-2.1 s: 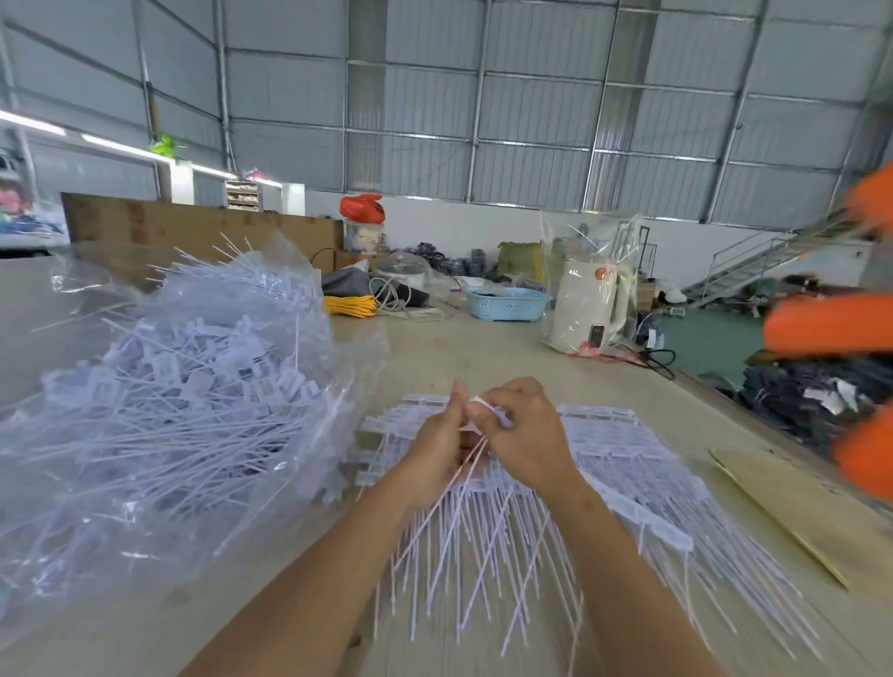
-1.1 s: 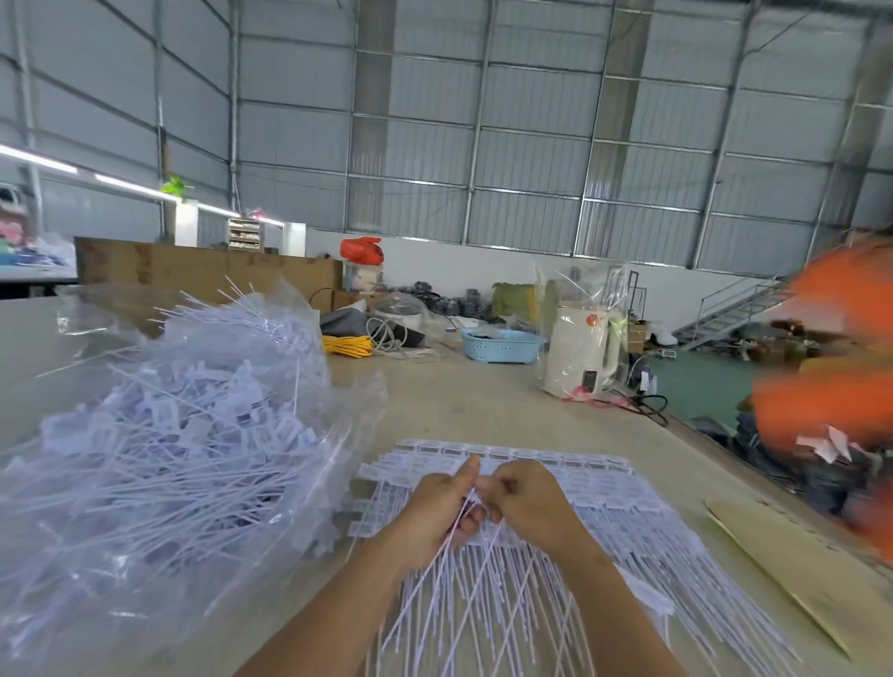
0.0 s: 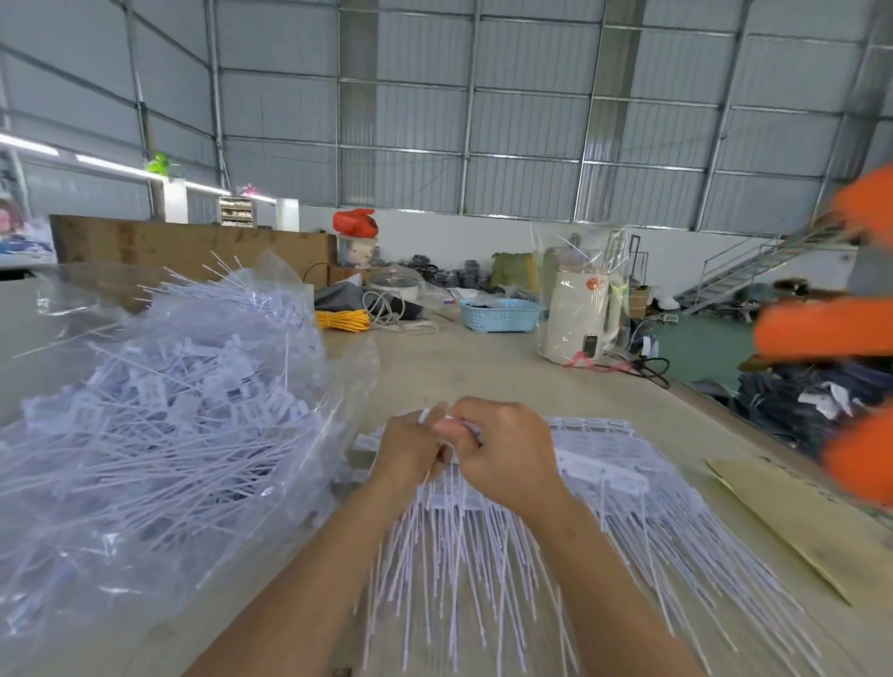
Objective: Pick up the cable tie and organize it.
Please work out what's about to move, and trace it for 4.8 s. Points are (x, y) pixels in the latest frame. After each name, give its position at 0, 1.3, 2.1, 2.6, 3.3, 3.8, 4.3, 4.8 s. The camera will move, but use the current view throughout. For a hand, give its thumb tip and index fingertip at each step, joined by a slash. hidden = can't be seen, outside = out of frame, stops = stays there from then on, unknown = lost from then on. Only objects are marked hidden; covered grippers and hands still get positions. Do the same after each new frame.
strip of white cable ties: (551, 475) (523, 516) (510, 506) (500, 497) (503, 509) (490, 488) (481, 496) (490, 500)
bunch of white cable ties: (419, 468) (428, 498) (249, 246) hidden hidden hidden hidden hidden
left hand: (437, 429)/(447, 439) (473, 422)/(469, 443) (297, 247)/(282, 254) (357, 278)/(352, 278) (470, 420)/(478, 444) (425, 416)/(428, 438) (469, 396)/(496, 443) (466, 420)/(470, 452)
right hand: (438, 411)/(447, 432) (468, 448)/(487, 477) (471, 429)/(497, 449) (470, 430)/(471, 448) (464, 452)/(464, 480) (463, 421)/(475, 451) (464, 428)/(450, 427) (459, 447)/(471, 482)

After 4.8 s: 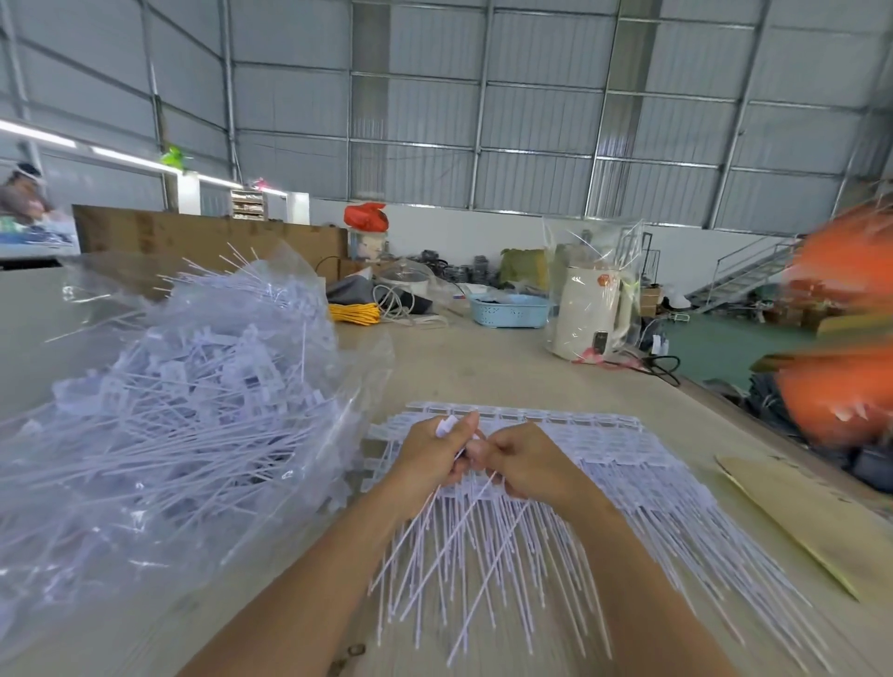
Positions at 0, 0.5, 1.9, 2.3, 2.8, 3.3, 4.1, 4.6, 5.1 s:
strip of white cable ties: (500, 491) (493, 480) (489, 454) (493, 463) (480, 470) (501, 449) (367, 171) hidden hidden
left hand: (477, 412)/(481, 443) (442, 415)/(444, 434) (445, 247)/(445, 247) (501, 432)/(494, 462) (476, 418)/(471, 447) (467, 382)/(492, 427) (371, 194)/(389, 171) (289, 332)/(296, 300) (432, 420)/(422, 418)
right hand: (470, 439)/(482, 474) (456, 413)/(476, 441) (490, 421)/(479, 425) (489, 470)/(486, 419) (473, 442)/(486, 467) (507, 385)/(508, 409) (556, 362)/(526, 375) (507, 441)/(519, 415) (507, 450)/(529, 452)

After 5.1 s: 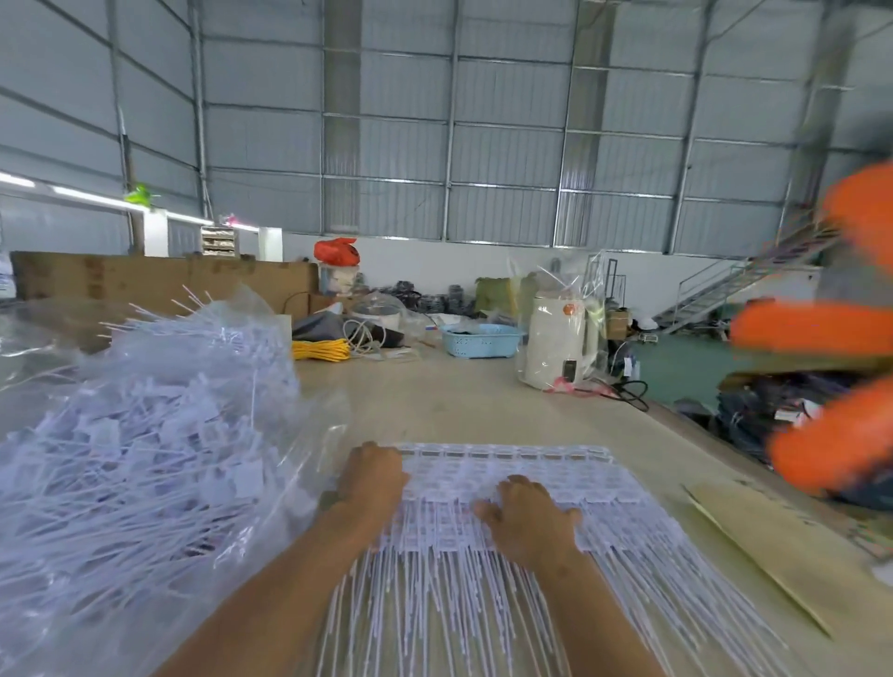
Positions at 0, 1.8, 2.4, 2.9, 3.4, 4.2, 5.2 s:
strip of white cable ties: (488, 510) (506, 507) (482, 499) (522, 517) (532, 517) (548, 530) (557, 535)
left hand: (397, 465)/(387, 463) (437, 490)/(435, 487) (400, 463)/(405, 467) (415, 450)/(414, 481) (411, 453)/(397, 485) (439, 464)/(437, 475) (432, 459)/(427, 498)
right hand: (475, 494)/(498, 494) (567, 579)/(534, 515) (465, 430)/(448, 413) (417, 469)/(434, 493) (413, 479)/(408, 487) (431, 482)/(425, 453) (442, 496)/(433, 510)

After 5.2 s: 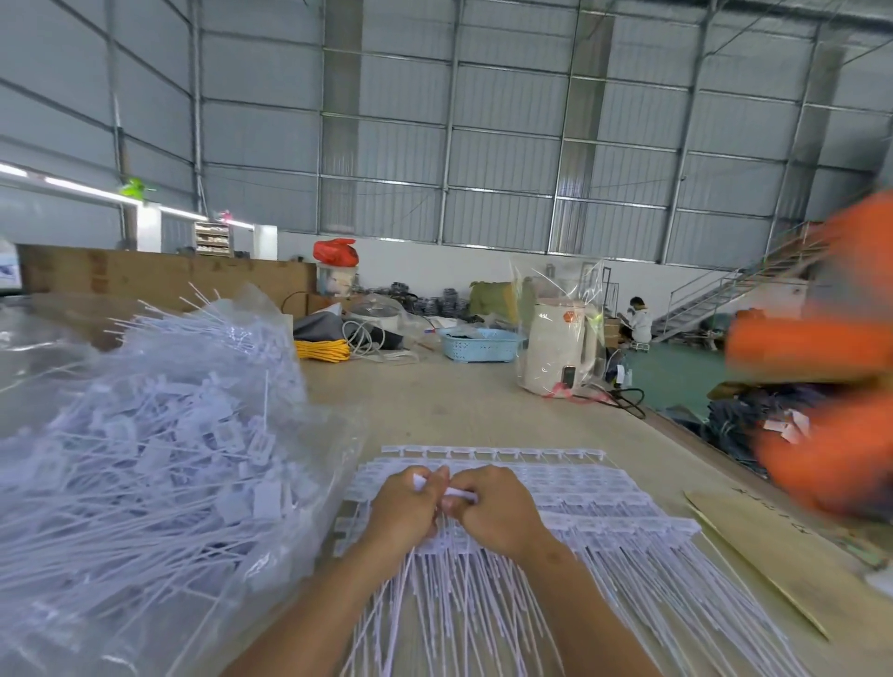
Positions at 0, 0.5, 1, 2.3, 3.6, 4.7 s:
strip of white cable ties: (565, 537) (552, 520) (546, 513) (592, 506) (600, 530) (557, 518)
bunch of white cable ties: hidden (391, 550) (423, 531) (419, 522) (455, 457) hidden
left hand: (442, 460)/(438, 498) (451, 489)/(440, 503) (448, 433)/(472, 487) (434, 467)/(442, 480) (503, 386)/(488, 422) (486, 435)/(469, 458)
right hand: (452, 497)/(443, 511) (455, 512)/(461, 527) (442, 480)/(449, 457) (480, 452)/(486, 460) (501, 482)/(507, 498) (475, 471)/(459, 462)

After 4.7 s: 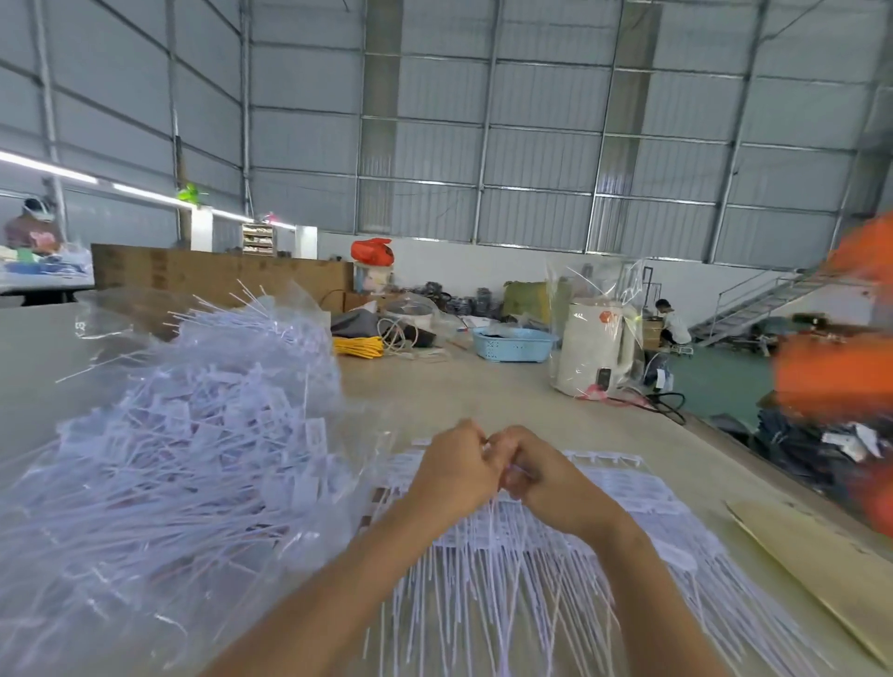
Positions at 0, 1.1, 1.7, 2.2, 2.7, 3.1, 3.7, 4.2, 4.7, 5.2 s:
strip of white cable ties: (586, 519) (560, 517) (563, 543) (556, 525) (545, 533) (551, 563) (556, 537) (537, 524) (531, 534) (647, 442)
bunch of white cable ties: hidden (446, 502) (447, 513) (440, 515) (457, 507) (453, 525) (466, 514) (467, 505) (469, 493) (333, 369)
left hand: (515, 433)/(497, 455) (464, 450)/(482, 471) (485, 456)/(479, 486) (468, 451)/(475, 474) (490, 452)/(488, 473) (495, 463)/(483, 476) (510, 425)/(511, 459) (510, 432)/(498, 457) (518, 449)/(509, 465) (432, 287)/(403, 327)
right hand: (504, 468)/(487, 459) (490, 453)/(486, 464) (478, 489)/(489, 518) (501, 463)/(485, 466) (486, 485)/(484, 457) (496, 489)/(504, 506) (516, 465)/(495, 444) (516, 472)/(524, 489) (516, 479)/(519, 494) (618, 411)/(616, 428)

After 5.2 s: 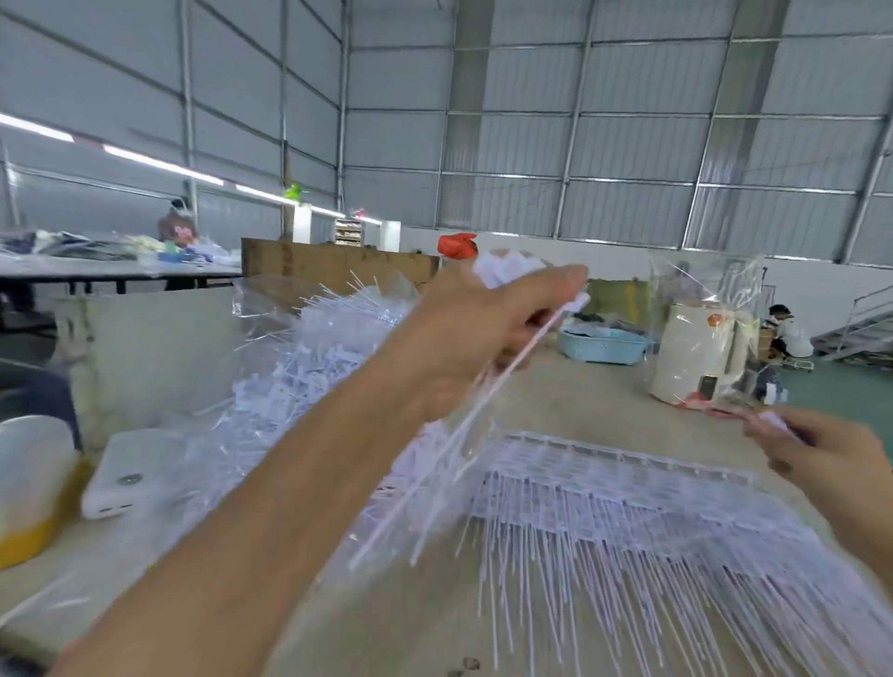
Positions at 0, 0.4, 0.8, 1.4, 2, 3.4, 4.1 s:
strip of white cable ties: (781, 454) (693, 503) (649, 506) (649, 472) (623, 474) (617, 494) (350, 385)
bunch of white cable ties: (488, 349) (369, 367) hidden hidden hidden hidden hidden
left hand: (583, 279)/(559, 314) (412, 372)/(374, 340) (417, 410)/(382, 372) (688, 446)/(668, 463) (647, 420)/(637, 449) (646, 484)/(661, 487) (345, 396)/(349, 366)
right hand: (746, 418)/(743, 435) (688, 467)/(690, 474) (647, 481)/(672, 499) (669, 476)/(661, 428) (644, 436)/(659, 468) (628, 435)/(622, 434) (636, 488)/(636, 502)

